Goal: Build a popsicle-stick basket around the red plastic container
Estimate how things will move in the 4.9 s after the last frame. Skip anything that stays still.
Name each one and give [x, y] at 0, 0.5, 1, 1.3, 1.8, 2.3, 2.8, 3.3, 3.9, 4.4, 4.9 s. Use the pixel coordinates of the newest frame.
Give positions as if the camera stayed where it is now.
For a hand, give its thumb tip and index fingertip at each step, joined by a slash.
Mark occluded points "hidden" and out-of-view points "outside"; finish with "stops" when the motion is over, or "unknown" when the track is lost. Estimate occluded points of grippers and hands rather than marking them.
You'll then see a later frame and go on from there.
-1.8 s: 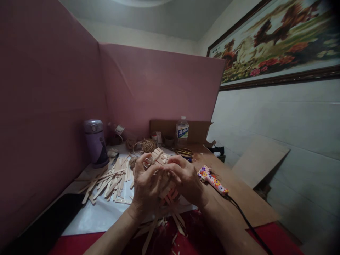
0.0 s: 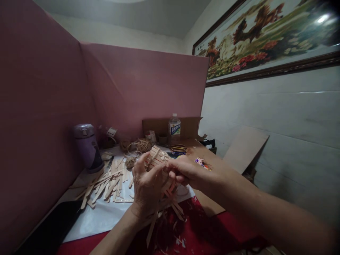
left hand: [168, 172]/[166, 165] [165, 172]/[166, 165] [151, 164]/[150, 152] [145, 159]/[145, 152] [152, 160]/[146, 151] [153, 161]/[143, 150] [154, 161]/[147, 150] [154, 166]/[150, 150] [155, 165]/[151, 151] [155, 164]/[151, 152] [155, 166]/[154, 153]
right hand: [163, 163]/[168, 171] [175, 171]/[167, 166] [169, 171]/[162, 164] [163, 174]/[157, 170] [162, 175]/[156, 169] [163, 176]/[157, 170] [164, 176]/[157, 171] [165, 178]/[159, 169] [163, 171]/[157, 165] [165, 173]/[157, 165] [164, 169]/[158, 168]

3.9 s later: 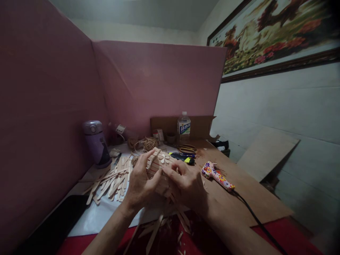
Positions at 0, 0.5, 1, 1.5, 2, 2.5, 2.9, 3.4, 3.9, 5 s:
left hand: [160, 167]/[156, 151] [160, 166]/[156, 153] [160, 168]/[159, 153] [168, 174]/[167, 169] [163, 170]/[166, 168] [164, 171]/[166, 168] [164, 172]/[166, 168] [163, 170]/[165, 169] [164, 166]/[152, 150] [161, 162]/[156, 154]
right hand: [169, 175]/[162, 167] [171, 177]/[162, 168] [170, 173]/[163, 171] [172, 173]/[164, 168] [172, 174]/[163, 167] [172, 174]/[163, 169] [172, 173]/[163, 169] [171, 173]/[164, 170] [171, 173]/[164, 172] [171, 173]/[166, 173]

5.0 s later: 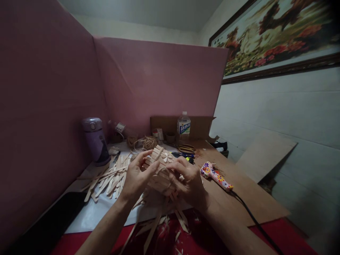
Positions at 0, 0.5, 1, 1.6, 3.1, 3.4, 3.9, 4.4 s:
left hand: [160, 161]/[155, 152] [168, 168]/[158, 161] [166, 167]/[159, 161] [166, 170]/[160, 161] [168, 171]/[163, 157] [166, 170]/[161, 158] [164, 169]/[158, 157] [164, 169]/[157, 157]

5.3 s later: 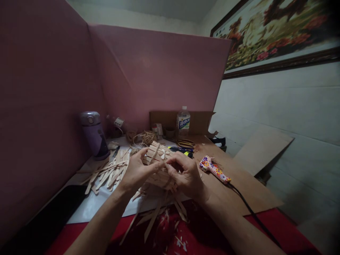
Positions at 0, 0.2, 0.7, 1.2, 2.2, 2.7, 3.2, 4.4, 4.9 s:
right hand: [168, 165]/[166, 169] [168, 165]/[167, 169] [170, 169]/[164, 166] [168, 168]/[165, 169] [172, 171]/[164, 168] [171, 168]/[165, 168] stops

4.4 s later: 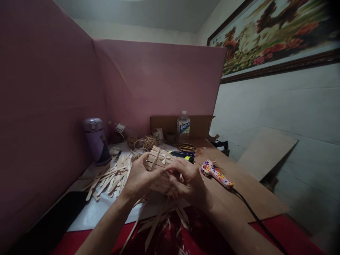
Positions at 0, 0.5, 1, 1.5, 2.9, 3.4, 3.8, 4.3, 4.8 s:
right hand: [171, 174]/[165, 173] [171, 172]/[166, 172] [171, 173]/[166, 171] [171, 172]/[166, 172] [172, 176]/[170, 175] [169, 172]/[171, 170] [176, 179]/[170, 175] [175, 176]/[171, 178] [177, 173]/[171, 170]

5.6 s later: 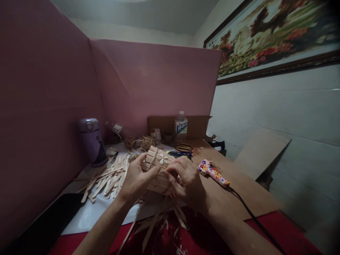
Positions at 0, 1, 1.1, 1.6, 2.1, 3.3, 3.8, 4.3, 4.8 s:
left hand: [162, 166]/[159, 158] [169, 171]/[161, 159] [170, 171]/[161, 158] [164, 171]/[158, 158] [164, 172]/[158, 159] stops
right hand: [169, 172]/[167, 174] [168, 176]/[167, 177] [169, 176]/[166, 177] [171, 174]/[170, 174] [169, 178]/[169, 176] [170, 181]/[165, 180] [165, 179]/[165, 178] [169, 179]/[167, 179] [163, 180]/[166, 182]

